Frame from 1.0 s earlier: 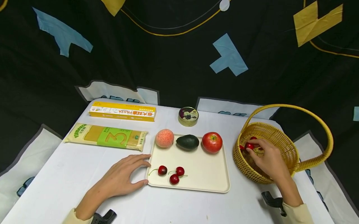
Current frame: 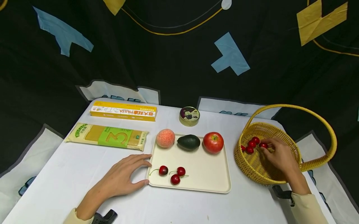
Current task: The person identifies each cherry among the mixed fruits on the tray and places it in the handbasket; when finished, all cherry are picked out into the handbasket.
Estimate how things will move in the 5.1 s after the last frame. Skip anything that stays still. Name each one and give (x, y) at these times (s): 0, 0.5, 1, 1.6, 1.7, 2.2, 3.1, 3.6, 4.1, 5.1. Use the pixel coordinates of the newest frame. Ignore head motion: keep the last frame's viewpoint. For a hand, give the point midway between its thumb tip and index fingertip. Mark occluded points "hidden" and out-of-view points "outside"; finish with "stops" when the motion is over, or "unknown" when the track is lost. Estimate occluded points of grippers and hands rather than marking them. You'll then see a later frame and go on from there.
red cherry with stem: (181, 171) (181, 171) (181, 171) (181, 171) (181, 171) (181, 171) (181, 171) (181, 171) (181, 171) (194, 162)
right hand: (256, 145) (257, 147) (257, 146) (254, 144) (251, 143) (227, 142) (187, 156) (178, 167) (176, 171) (188, 163)

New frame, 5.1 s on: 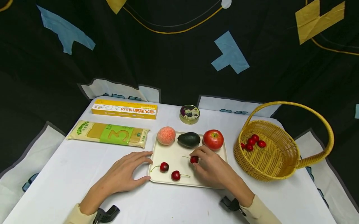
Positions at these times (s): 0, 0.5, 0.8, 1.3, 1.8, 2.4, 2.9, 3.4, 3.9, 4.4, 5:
red cherry with stem: (194, 159) (219, 149) (235, 144) (248, 144) (256, 145) (259, 145) stops
right hand: (188, 160) (213, 149) (229, 145) (242, 143) (249, 144) (252, 145) (253, 147) (253, 146) (246, 137) (220, 139) (191, 153)

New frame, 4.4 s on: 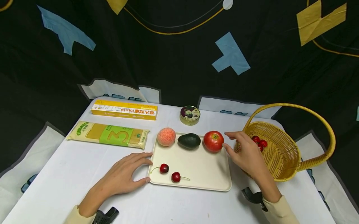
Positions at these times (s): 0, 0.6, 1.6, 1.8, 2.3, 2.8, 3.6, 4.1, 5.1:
red cherry with stem: (176, 177) (176, 177) (176, 178) (176, 178) (180, 176) (193, 162) (229, 152) (249, 150) (257, 153)
right hand: (220, 140) (191, 154) (172, 178) (172, 179) (174, 177) (188, 164) (224, 153) (243, 152) (252, 153)

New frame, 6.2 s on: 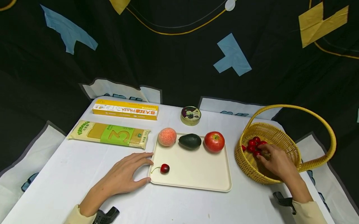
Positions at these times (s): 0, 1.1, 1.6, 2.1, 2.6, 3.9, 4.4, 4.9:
red cherry with stem: (165, 169) (165, 169) (165, 169) (165, 169) (165, 169) (172, 164) (187, 160) (200, 158)
right hand: (252, 152) (211, 144) (186, 151) (170, 160) (161, 168) (167, 166) (182, 162) (194, 160)

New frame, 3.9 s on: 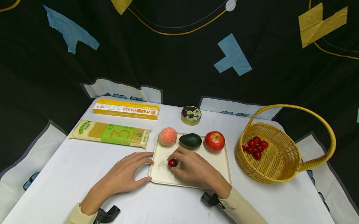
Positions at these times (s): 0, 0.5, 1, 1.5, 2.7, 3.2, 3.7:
red cherry with stem: (173, 163) (187, 160) (200, 158) (215, 154) (256, 153) (255, 157) hidden
right hand: (168, 165) (182, 162) (194, 160) (209, 155) (249, 153) (249, 158) unknown

